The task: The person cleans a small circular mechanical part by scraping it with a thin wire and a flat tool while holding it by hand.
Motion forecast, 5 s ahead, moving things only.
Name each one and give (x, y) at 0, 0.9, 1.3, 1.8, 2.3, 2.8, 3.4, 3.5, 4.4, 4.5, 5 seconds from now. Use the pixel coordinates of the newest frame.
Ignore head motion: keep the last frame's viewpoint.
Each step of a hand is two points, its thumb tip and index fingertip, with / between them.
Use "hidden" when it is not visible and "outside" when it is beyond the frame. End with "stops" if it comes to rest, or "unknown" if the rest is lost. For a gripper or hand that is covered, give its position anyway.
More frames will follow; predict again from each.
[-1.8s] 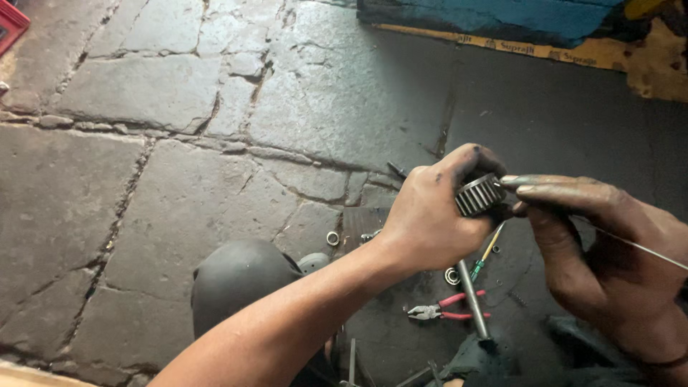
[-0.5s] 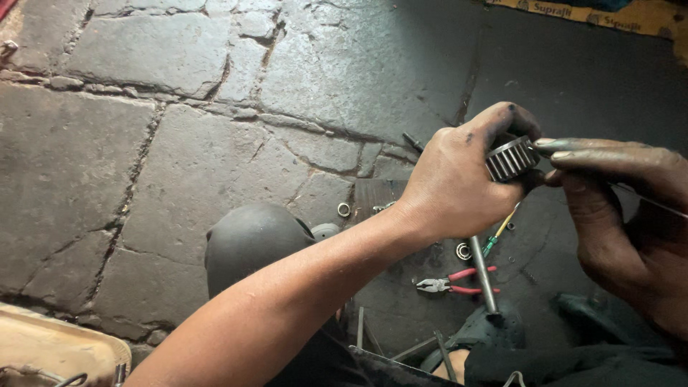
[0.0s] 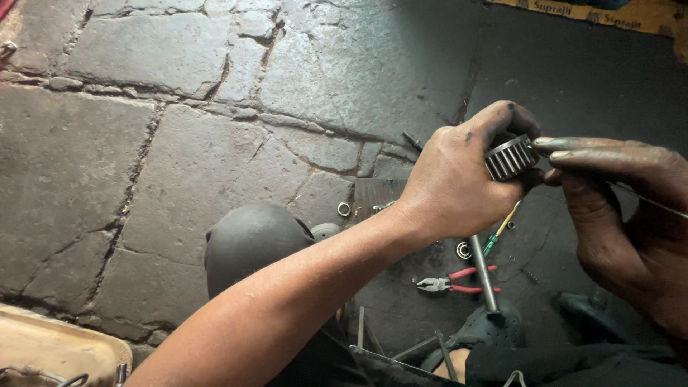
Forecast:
small toothed metal gear: (512, 159) (506, 148) (505, 149) (504, 161) (501, 159) (501, 157) (506, 164) (510, 164) (353, 178) (313, 192) (261, 198)
long thin metal wire: (634, 195) (638, 188) (642, 193) (642, 196) (642, 200) (639, 199) (674, 215) (679, 214) (469, 164) (388, 167) (499, 155)
left hand: (535, 175)/(530, 133) (535, 165)/(526, 127) (523, 163)/(521, 125) (527, 172)/(523, 137) (532, 171)/(522, 135) (531, 171)/(517, 138) (538, 173)/(530, 135) (541, 175)/(529, 140) (373, 178)/(372, 141) (334, 190)/(333, 151) (288, 193)/(280, 158)
right hand: (559, 178)/(567, 154) (569, 176)/(580, 150) (561, 179)/(574, 149) (560, 177)/(572, 149) (553, 179)/(563, 152) (555, 181)/(562, 154) (554, 176)/(561, 159) (556, 174)/(560, 158) (410, 174)/(410, 137) (356, 179)/(353, 144) (298, 176)/(291, 153)

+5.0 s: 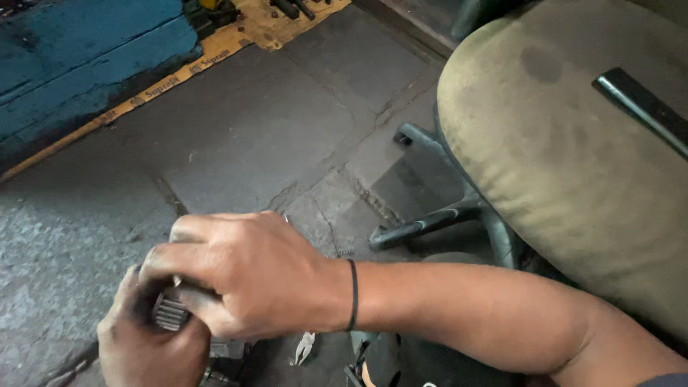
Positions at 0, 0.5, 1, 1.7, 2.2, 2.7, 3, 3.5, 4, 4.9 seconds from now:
small toothed metal gear: (171, 310) (328, 227) (340, 222) (356, 228) (355, 230) (351, 227) (352, 228) (354, 233) stops
long thin metal wire: (364, 216) (461, 172) (535, 203) (500, 252) (492, 268) (465, 274) (462, 274) (472, 269) (484, 266) (482, 266)
left hand: (201, 292)/(181, 260) (362, 227)/(346, 186) (373, 227)/(359, 184) (377, 241)/(376, 204) (376, 239)/(375, 206) (368, 237)/(369, 201) (370, 236)/(369, 203) (370, 241)/(372, 186) (372, 245)/(381, 201) (377, 245)/(387, 201)
right hand: (175, 298)/(157, 280) (392, 172)/(360, 174) (458, 213)/(467, 195) (429, 250)/(424, 226) (417, 270)/(404, 238) (410, 264)/(394, 232) (403, 257)/(388, 224) (406, 256)/(397, 227) (413, 254)/(405, 219) (409, 256)/(402, 218)

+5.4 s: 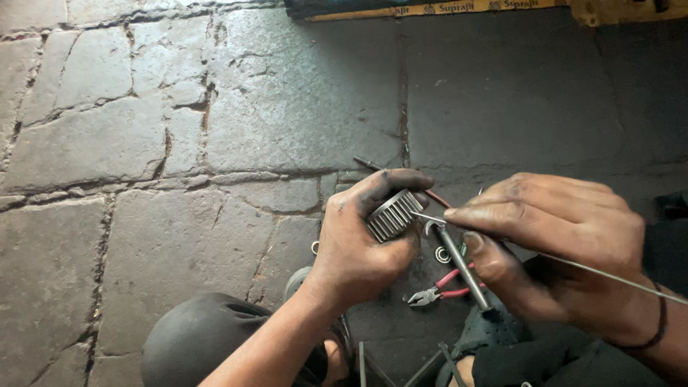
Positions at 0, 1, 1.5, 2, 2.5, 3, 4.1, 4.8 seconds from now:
small toothed metal gear: (393, 217) (391, 215) (390, 215) (391, 215) (386, 209) (352, 189) stops
long thin metal wire: (550, 257) (539, 250) (536, 242) (552, 241) (553, 235) (543, 212) (539, 145) (530, 162)
left hand: (413, 228)/(427, 183) (416, 229)/(420, 169) (413, 231)/(414, 170) (414, 231)/(415, 170) (411, 222)/(407, 169) (365, 180)/(376, 148) (373, 190)/(382, 153) (369, 182)/(378, 151)
right hand: (452, 242)/(449, 212) (457, 239)/(449, 200) (454, 212)/(451, 186) (461, 212)/(456, 192) (459, 215)/(461, 186) (460, 206)/(458, 186) (494, 157)/(479, 179) (476, 180)/(464, 186)

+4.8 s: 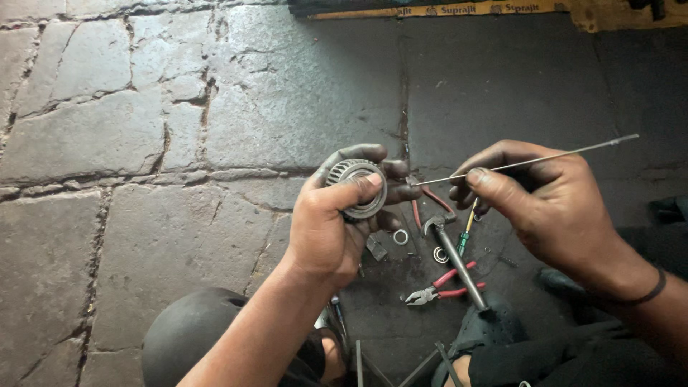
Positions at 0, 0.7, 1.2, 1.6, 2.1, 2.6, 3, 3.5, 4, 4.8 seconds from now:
small toothed metal gear: (356, 189) (355, 188) (354, 187) (358, 189) (360, 189) (361, 188) (365, 189) (382, 203) (409, 199) (398, 205)
long thin metal wire: (527, 162) (541, 166) (519, 173) (520, 162) (536, 146) (540, 172) (569, 189) (519, 219) (564, 180) (555, 251)
left hand: (370, 180)/(378, 149) (369, 177)/(375, 149) (366, 176)/(372, 149) (374, 181)/(380, 152) (377, 184)/(383, 152) (375, 184)/(384, 146) (374, 192)/(380, 145) (370, 183)/(397, 167) (439, 230)/(423, 167) (437, 214)/(398, 181)
right hand: (474, 179)/(462, 185) (476, 174)/(469, 174) (465, 188)/(457, 187) (484, 173)/(466, 187) (492, 154)/(477, 182) (481, 168)/(474, 175) (497, 181)/(501, 179) (461, 209)/(442, 188) (489, 186)/(478, 173) (471, 231)/(491, 218)

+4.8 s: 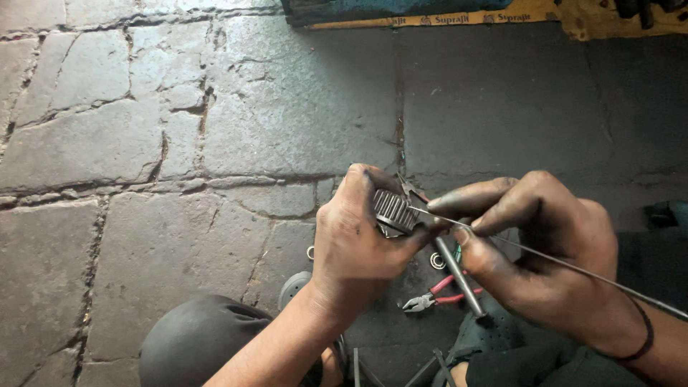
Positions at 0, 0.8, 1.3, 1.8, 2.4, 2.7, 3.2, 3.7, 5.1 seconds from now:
small toothed metal gear: (394, 212) (389, 211) (400, 210) (401, 212) (406, 217) (407, 218) (406, 219) (413, 221) (411, 223)
long thin metal wire: (550, 258) (513, 268) (546, 268) (543, 265) (552, 272) (551, 271) (556, 253) (559, 261) (561, 253)
left hand: (433, 220)/(394, 187) (425, 211)/(382, 186) (434, 211)/(389, 189) (425, 213)/(390, 189) (426, 216)/(397, 192) (428, 215)/(396, 194) (442, 216)/(397, 198) (431, 219)/(404, 158) (425, 221)/(404, 153)
right hand: (467, 237)/(487, 225) (436, 242)/(459, 231) (463, 246)/(486, 230) (450, 238)/(471, 230) (443, 247)/(462, 235) (447, 239)/(462, 233) (463, 239)/(485, 225) (452, 237)/(476, 231) (450, 241)/(477, 203)

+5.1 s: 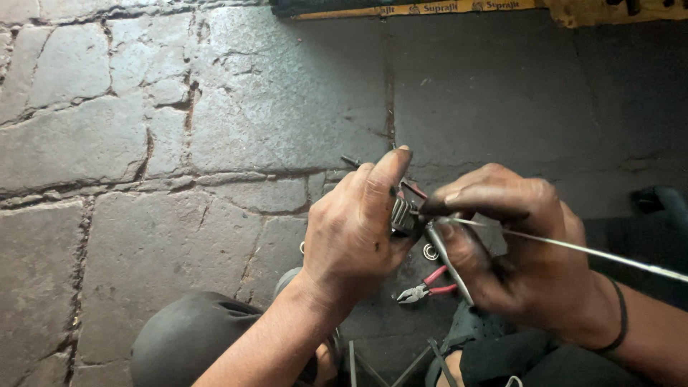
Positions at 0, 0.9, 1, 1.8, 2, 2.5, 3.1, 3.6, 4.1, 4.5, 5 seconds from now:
small toothed metal gear: (403, 216) (403, 217) (400, 216) (406, 221) (406, 222) (409, 223) (410, 223) (413, 225) (414, 222) (415, 225) (411, 220)
long thin metal wire: (552, 242) (556, 222) (547, 249) (549, 230) (551, 217) (555, 212) (548, 212) (549, 217) (567, 200) (550, 207) (558, 208)
left hand: (417, 215)/(395, 146) (426, 217)/(396, 145) (420, 219)/(396, 145) (423, 220)/(399, 149) (426, 221)/(401, 149) (424, 219)/(403, 145) (422, 217)/(406, 146) (416, 212)/(412, 144) (422, 218)/(411, 142) (421, 219)/(413, 144) (410, 222)/(402, 154)
right hand: (442, 233)/(468, 194) (442, 223)/(455, 194) (433, 241)/(446, 216) (437, 234)/(438, 213) (439, 230)/(443, 209) (440, 225)/(450, 196) (439, 228)/(444, 207) (435, 228)/(445, 205) (454, 216)/(460, 193) (444, 223)/(444, 205) (448, 226)/(454, 208)

